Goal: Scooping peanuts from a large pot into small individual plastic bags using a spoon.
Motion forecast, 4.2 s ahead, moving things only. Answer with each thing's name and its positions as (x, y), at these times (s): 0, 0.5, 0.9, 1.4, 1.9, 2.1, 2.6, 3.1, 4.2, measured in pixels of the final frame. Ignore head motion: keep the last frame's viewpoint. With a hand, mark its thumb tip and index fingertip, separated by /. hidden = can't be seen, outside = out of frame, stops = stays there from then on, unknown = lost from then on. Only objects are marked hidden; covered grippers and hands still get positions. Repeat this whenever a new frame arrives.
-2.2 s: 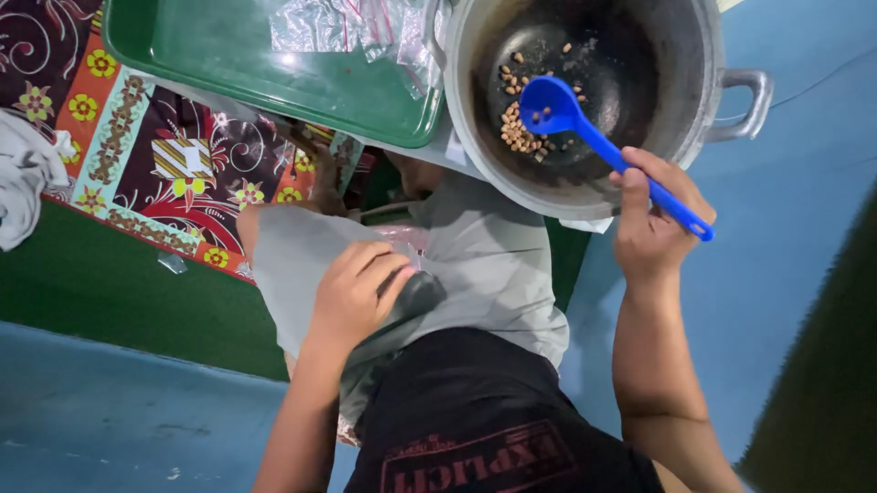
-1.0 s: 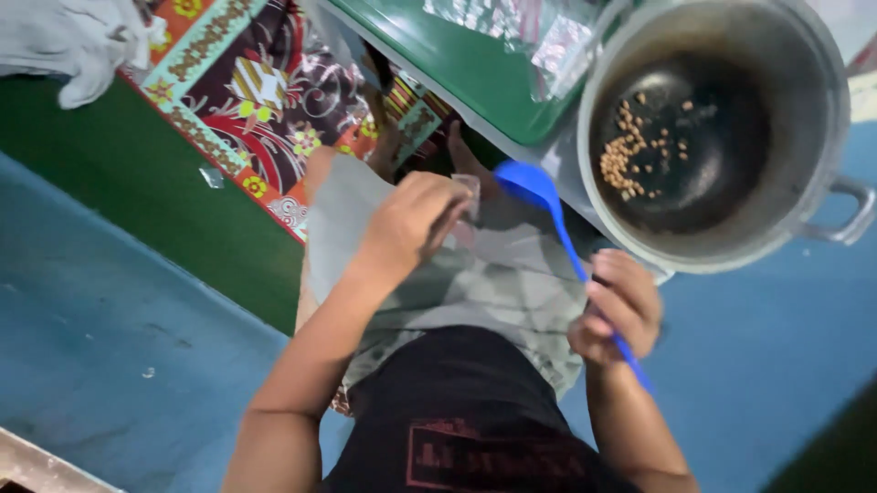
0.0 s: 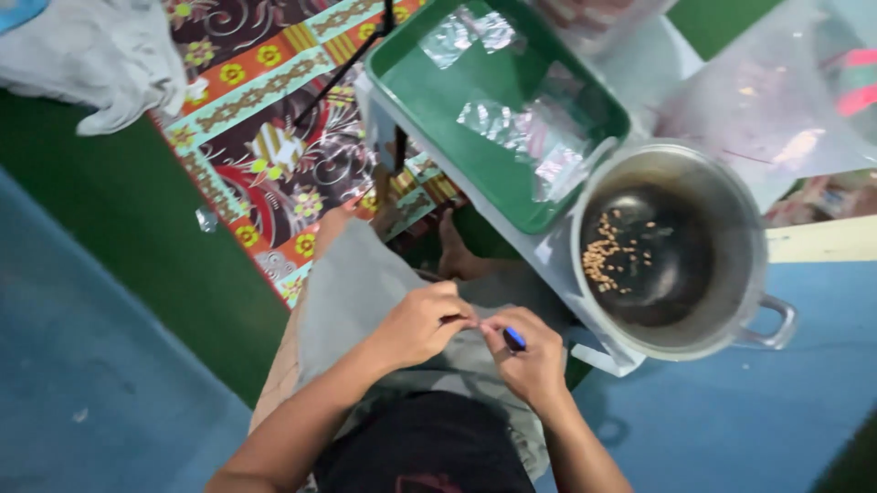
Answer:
blue plastic spoon: (513, 338) outside (756, 107) (528, 398) (521, 366) (518, 359) (503, 340) (517, 337) (533, 354)
small clear plastic bag: (491, 123) (491, 123) (491, 123) (491, 123) (487, 119) (471, 258) (459, 318) (480, 323) (477, 325)
left hand: (474, 324)/(470, 324) (455, 315)/(461, 299) (442, 328)/(445, 315) (484, 149)/(486, 132) (476, 126)/(472, 125) (456, 250)/(455, 226) (447, 336)/(458, 303) (474, 332)/(479, 323) (459, 352)/(479, 335)
right hand: (479, 327)/(483, 327) outside (740, 134)/(731, 125) (515, 421)/(507, 397) (497, 375)/(492, 359) (480, 346)/(506, 289) (477, 334)/(472, 323) (492, 336)/(489, 329) (492, 347)/(493, 344)

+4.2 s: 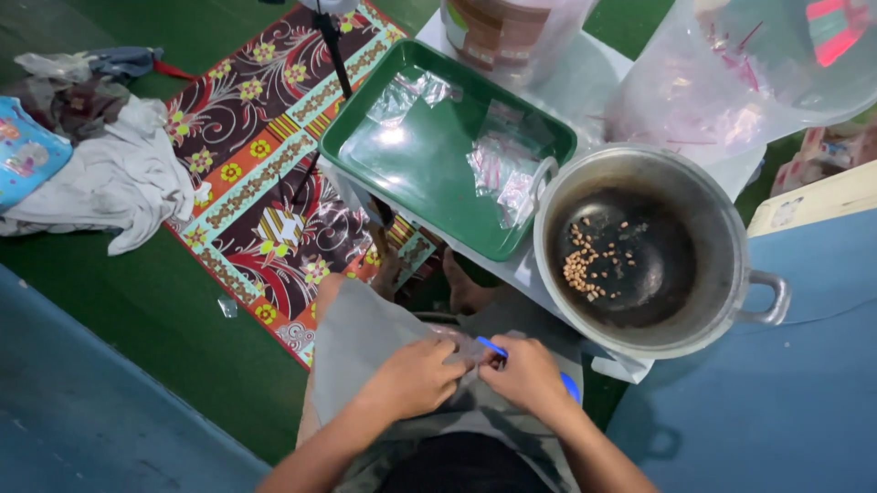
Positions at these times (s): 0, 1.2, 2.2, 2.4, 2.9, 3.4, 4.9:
blue plastic spoon: (528, 367) (617, 291) (642, 293) (577, 310) (495, 328) (505, 341) (477, 333)
small clear plastic bag: (467, 351) (457, 328) (445, 309) (439, 296) (431, 294) (431, 308) (458, 333)
left hand: (456, 381)/(471, 360) (442, 331)/(444, 327) (431, 314)/(433, 306) (433, 308)/(437, 298) (427, 294)/(421, 298) (421, 311)/(415, 305) (442, 348)/(445, 342)
right hand: (486, 369)/(488, 365) (639, 310)/(629, 299) (707, 333)/(693, 317) (640, 350)/(629, 326) (524, 388)/(517, 367) (497, 329)/(485, 316) (444, 369)/(447, 311)

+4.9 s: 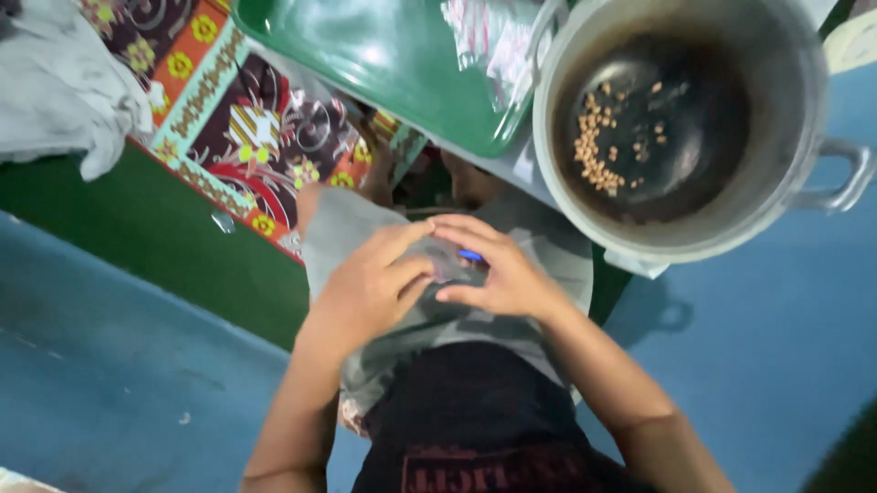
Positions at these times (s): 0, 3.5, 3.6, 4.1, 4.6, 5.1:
blue plastic spoon: (470, 256) outside outside (596, 317) (510, 230) (532, 236)
small clear plastic bag: hidden (467, 52) (464, 46) (468, 67) (470, 151) (496, 169)
left hand: (429, 278)/(431, 271) (463, 93)/(466, 90) (461, 88)/(464, 86) (437, 85)/(430, 86) (463, 168)/(444, 189) (461, 203)/(474, 166)
right hand: (434, 300)/(433, 234) (521, 490)/(487, 465) (567, 412)/(527, 387) (527, 327)/(515, 297) (460, 218)/(494, 119) (496, 186)/(506, 180)

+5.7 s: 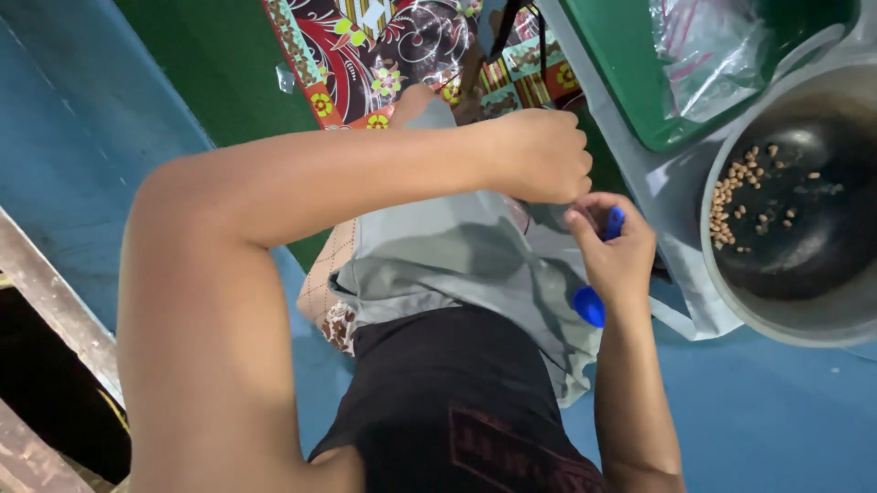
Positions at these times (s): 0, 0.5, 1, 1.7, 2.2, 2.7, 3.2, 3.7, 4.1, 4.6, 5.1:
blue plastic spoon: (603, 260) (607, 260) (613, 262) (606, 267) (602, 266) (590, 220) (615, 230) (590, 209) (589, 268) (613, 329) (838, 372)
small clear plastic bag: (565, 214) (569, 197) (569, 209) (564, 211) (559, 206) (557, 211) (510, 152) (488, 178) (491, 226) (550, 263) (568, 245)
left hand: (573, 171)/(548, 181) (559, 178)/(555, 162) (560, 189)/(551, 158) (558, 187)/(548, 162) (556, 193)/(545, 161) (570, 194)/(571, 193) (474, 136)/(493, 128) (466, 181)/(467, 174) (474, 233)/(469, 226) (521, 286)/(544, 283) (546, 252)/(563, 237)
right hand: (571, 215)/(580, 205) (588, 205)/(598, 198) (598, 212)/(602, 204) (590, 215)/(595, 207) (583, 214)/(589, 204) (566, 211)/(572, 206) (536, 200)/(543, 190) (491, 224)/(509, 208) (525, 237)/(533, 235) (549, 287)/(561, 302) outside

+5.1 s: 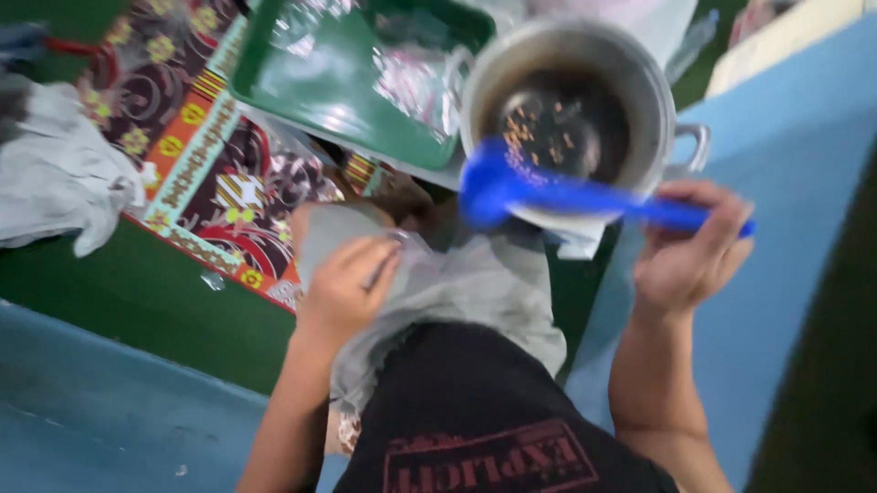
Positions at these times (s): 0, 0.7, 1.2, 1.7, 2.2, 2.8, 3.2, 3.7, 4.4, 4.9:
blue plastic spoon: (596, 201) (554, 170) (607, 138) (606, 136) (570, 146) (493, 163) (502, 285) (475, 254) (546, 245) outside
small clear plastic bag: (404, 249) (403, 210) (410, 151) (424, 142) (424, 139) (420, 144) (441, 238) (425, 256) (526, 164) hidden
left hand: (394, 264)/(395, 247) (392, 223)/(389, 214) (417, 160)/(406, 156) (425, 148)/(415, 145) (423, 141)/(416, 131) (424, 149)/(404, 145) (424, 249)/(415, 238) (417, 262)/(419, 248) (439, 262)/(433, 223) (420, 288)/(420, 278)
right hand: (728, 204)/(658, 194) (597, 191)/(578, 184) (653, 174)/(630, 161) (651, 170)/(629, 159) (642, 187)/(609, 173) (543, 241)/(531, 209) (466, 259)/(456, 218) (440, 260)/(437, 253) (552, 164)/(555, 184) outside

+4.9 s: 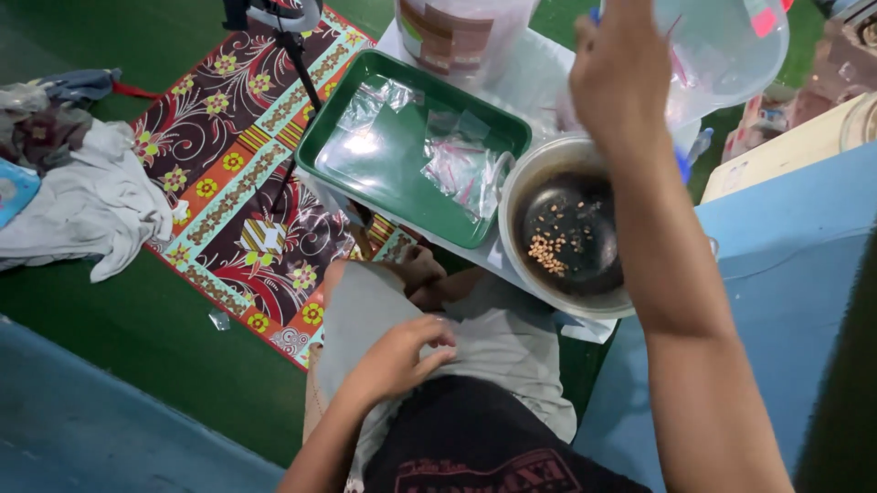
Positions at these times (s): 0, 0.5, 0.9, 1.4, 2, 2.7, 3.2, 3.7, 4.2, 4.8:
blue plastic spoon: (637, 89) (539, 380) (513, 360) (486, 344) (505, 330) (503, 334) (495, 346) (520, 341) (539, 302) (587, 226)
small clear plastic bag: (362, 107) (362, 107) (367, 119) (426, 284) (445, 322) (436, 302) (439, 305) (453, 321) (421, 297) (439, 306)
left hand: (446, 356)/(447, 347) (377, 183)/(372, 165) (362, 151)/(359, 148) (408, 290)/(416, 287) (433, 324)/(438, 321) (415, 308)/(417, 301) (452, 326)/(447, 322) (434, 337)/(440, 336) (412, 318)/(417, 307) (421, 303)/(416, 300)
right hand: (590, 34)/outside (508, 396)/(485, 375) (492, 366)/(483, 351) (451, 319)/(452, 274) (457, 323)/(453, 318) (456, 325)/(471, 315) (449, 318)/(451, 315) (463, 329)/(474, 336) (623, 312)/(558, 284) (593, 256)/(594, 238)

